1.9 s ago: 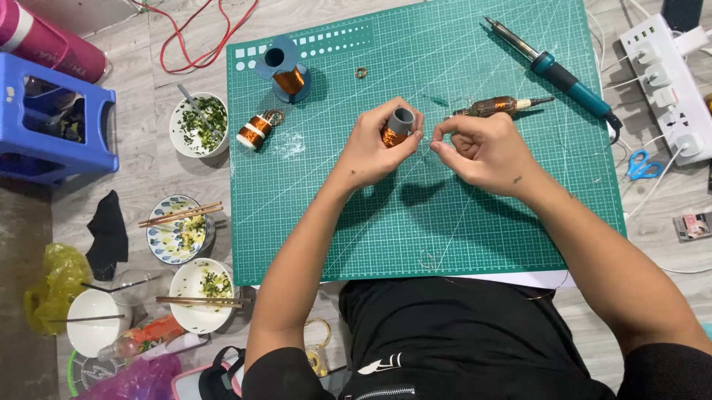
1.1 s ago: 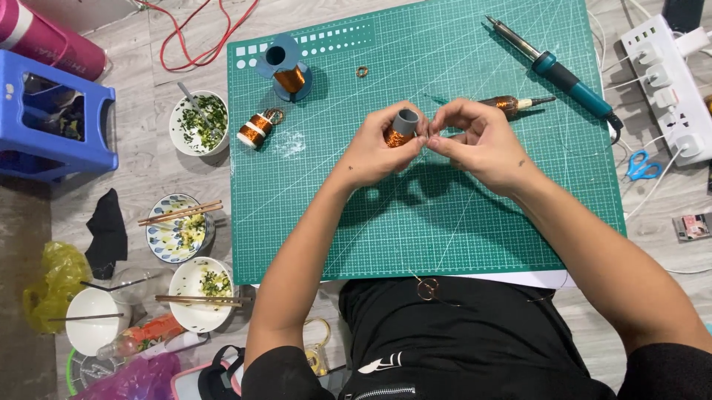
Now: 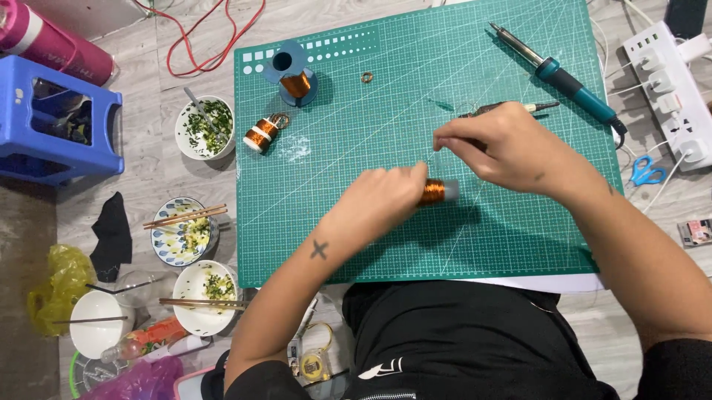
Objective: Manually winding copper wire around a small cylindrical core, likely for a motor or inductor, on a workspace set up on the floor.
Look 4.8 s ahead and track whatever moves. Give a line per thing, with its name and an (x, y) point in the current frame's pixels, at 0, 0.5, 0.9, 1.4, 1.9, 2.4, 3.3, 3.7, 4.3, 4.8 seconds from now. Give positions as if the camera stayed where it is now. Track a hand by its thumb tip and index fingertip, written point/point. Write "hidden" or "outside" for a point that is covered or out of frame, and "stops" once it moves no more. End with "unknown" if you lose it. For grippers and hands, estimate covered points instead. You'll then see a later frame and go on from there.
gray tube wound with copper wire: (429, 191) (416, 188) (399, 174) (431, 229) (402, 176) (427, 210) (391, 111) (398, 119) (401, 123) (409, 128)
left hand: (411, 188)/(414, 175) (397, 185)/(399, 176) (384, 189)/(384, 171) (408, 223)/(416, 212) (399, 192)/(409, 162) (406, 201)/(418, 183) (412, 108)/(414, 117) (423, 118)/(420, 122) (430, 129)/(422, 122) (433, 140)/(432, 129)
right hand: (452, 132)/(436, 144) (445, 180)/(434, 184) (431, 206)/(411, 209) (447, 182)/(428, 187) (438, 202)/(440, 224) (447, 174)/(437, 185) (450, 125)/(435, 123) (433, 134)/(434, 131) (437, 135)/(430, 127) (447, 128)/(449, 125)

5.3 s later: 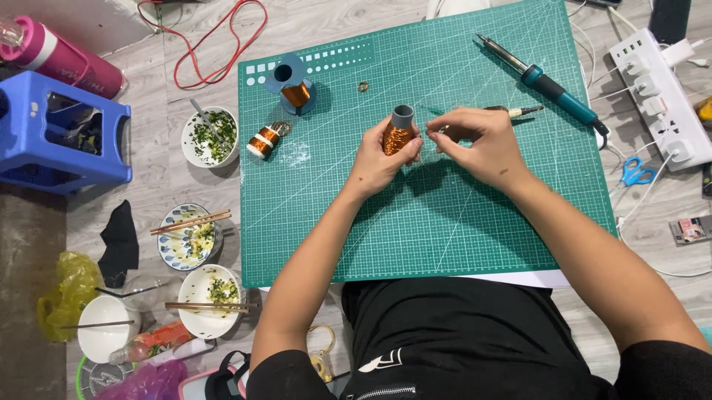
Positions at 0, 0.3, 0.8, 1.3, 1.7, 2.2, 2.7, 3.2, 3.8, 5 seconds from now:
gray tube wound with copper wire: (398, 133) (404, 137) (406, 141) (403, 138) (411, 147) (397, 138) (400, 142) (345, 112) (404, 148) (376, 129)
left hand: (422, 140)/(418, 132) (428, 144)/(421, 135) (429, 147)/(421, 136) (424, 145)/(419, 137) (432, 156)/(427, 140) (422, 148)/(417, 142) (427, 154)/(423, 147) (369, 113)/(361, 121) (418, 165)/(420, 142) (387, 140)/(377, 124)
right hand: (436, 133)/(430, 124) (438, 122)/(435, 124) (443, 134)/(433, 134) (438, 127)/(433, 129) (444, 140)/(443, 152) (435, 141)/(430, 140) (435, 138)/(439, 164) (408, 180)/(438, 194) (424, 162)/(410, 134) (425, 163)/(409, 166)

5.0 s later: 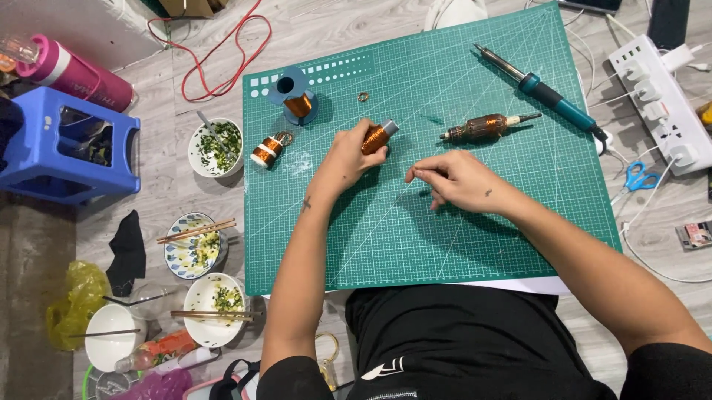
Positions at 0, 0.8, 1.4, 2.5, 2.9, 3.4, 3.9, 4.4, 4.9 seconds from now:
gray tube wound with copper wire: (375, 139) (422, 186) (393, 152) (389, 136) (387, 137) (406, 143) (394, 150) stops
left hand: (386, 150)/(377, 134) (421, 202)/(422, 166) (398, 168)/(391, 139) (403, 146)/(395, 121) (406, 148)/(400, 130) (420, 158)/(410, 137) (422, 159)/(416, 146) (418, 157)/(410, 147) (419, 161)/(409, 149)
right hand: (423, 172)/(408, 175) (434, 147)/(423, 153) (424, 174)/(427, 181) (425, 161)/(432, 167) (432, 163)/(432, 165) (437, 156)/(442, 164) (434, 157)/(439, 165) (435, 156)/(431, 147) (433, 155)/(429, 149)

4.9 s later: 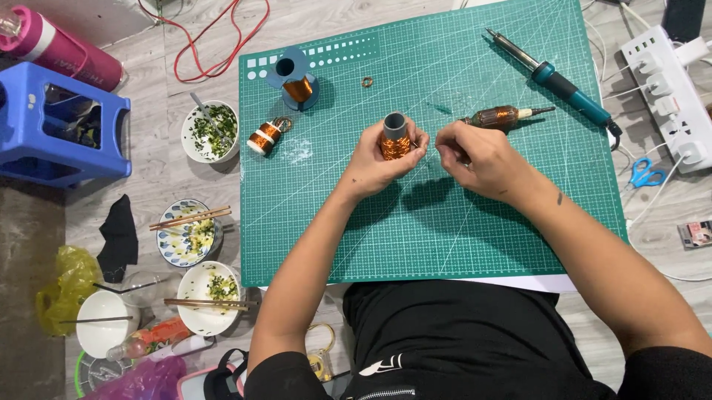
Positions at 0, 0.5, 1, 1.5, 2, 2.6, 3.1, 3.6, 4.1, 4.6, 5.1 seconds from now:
gray tube wound with copper wire: (395, 141) (399, 141) (391, 140) (388, 136) (393, 140) (388, 128) (373, 116) (426, 149) (422, 157) (431, 195) (415, 190)
left hand: (426, 154)/(416, 140) (430, 154)/(420, 140) (426, 150)/(412, 139) (419, 140)/(407, 134) (419, 150)/(412, 144) (408, 144)/(405, 130) (389, 131)/(380, 105) (412, 150)/(431, 126) (415, 170)/(427, 126) (415, 205)/(429, 176) (403, 201)/(409, 175)
right hand: (441, 148)/(437, 141) (435, 153)/(431, 151) (439, 147)/(441, 146) (441, 147)/(440, 146) (426, 154)/(426, 150) (431, 152)/(419, 120) (429, 158)/(420, 155) (450, 145)/(431, 137) (441, 152)/(431, 160) (453, 166)/(440, 172) (441, 195)/(430, 196)

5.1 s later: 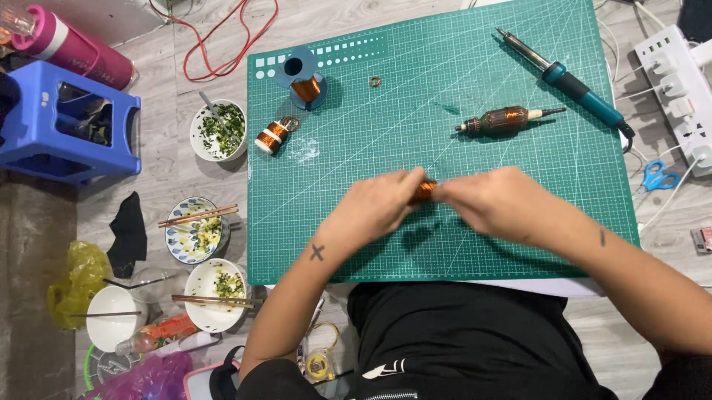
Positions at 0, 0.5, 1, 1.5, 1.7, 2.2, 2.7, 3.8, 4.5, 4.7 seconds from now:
gray tube wound with copper wire: (423, 191) (420, 161) (440, 156) (422, 145) (421, 139) (404, 136) (401, 138) (399, 148) (403, 136) (393, 130)
left hand: (411, 202)/(417, 177) (426, 179)/(425, 143) (423, 171)/(438, 130) (441, 167)/(443, 128) (441, 154)/(440, 127) (427, 144)/(423, 136) (427, 146)/(421, 139) (425, 145)/(417, 147) (423, 142)/(422, 141) (416, 136)/(411, 134)
right hand: (449, 197)/(438, 197) (453, 186)/(451, 189) (460, 135)/(457, 140) (452, 132)/(445, 138) (448, 135)/(441, 133) (439, 144)/(436, 143) (445, 138)/(442, 138) (442, 157)/(440, 152) (436, 146)/(434, 124) (437, 150)/(432, 127)

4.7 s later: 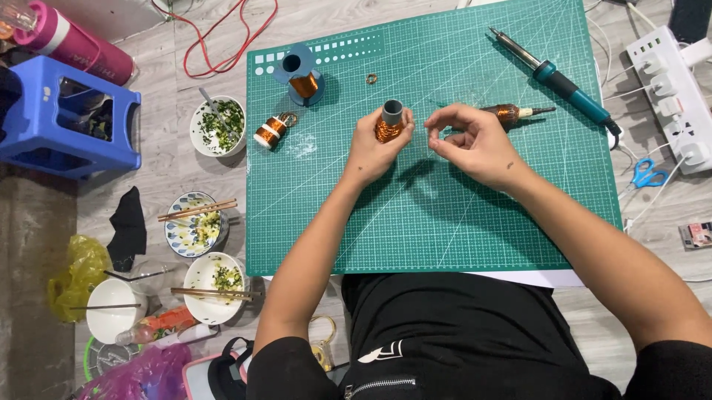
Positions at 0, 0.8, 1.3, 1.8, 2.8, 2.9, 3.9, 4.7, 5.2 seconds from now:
gray tube wound with copper wire: (389, 124) (393, 124) (387, 119) (300, 84) hidden hidden (331, 157) (387, 193) (371, 216)
dark motor armature with shaft: (498, 116) (498, 116) (499, 117) (502, 99) (535, 58) (521, 69) hidden hidden (463, 141)
left hand: (411, 131)/(407, 128) (405, 137)/(405, 116) (402, 130)/(395, 117) (322, 81)/(294, 59) unknown
right hand: (432, 144)/(427, 122) (477, 115)/(458, 111) (525, 115)/(510, 100) (542, 110)/(517, 85) (562, 87)/(555, 35) (547, 95)/(541, 39) (420, 166)/(394, 99) (389, 142)/(374, 143) (379, 164)/(360, 167)

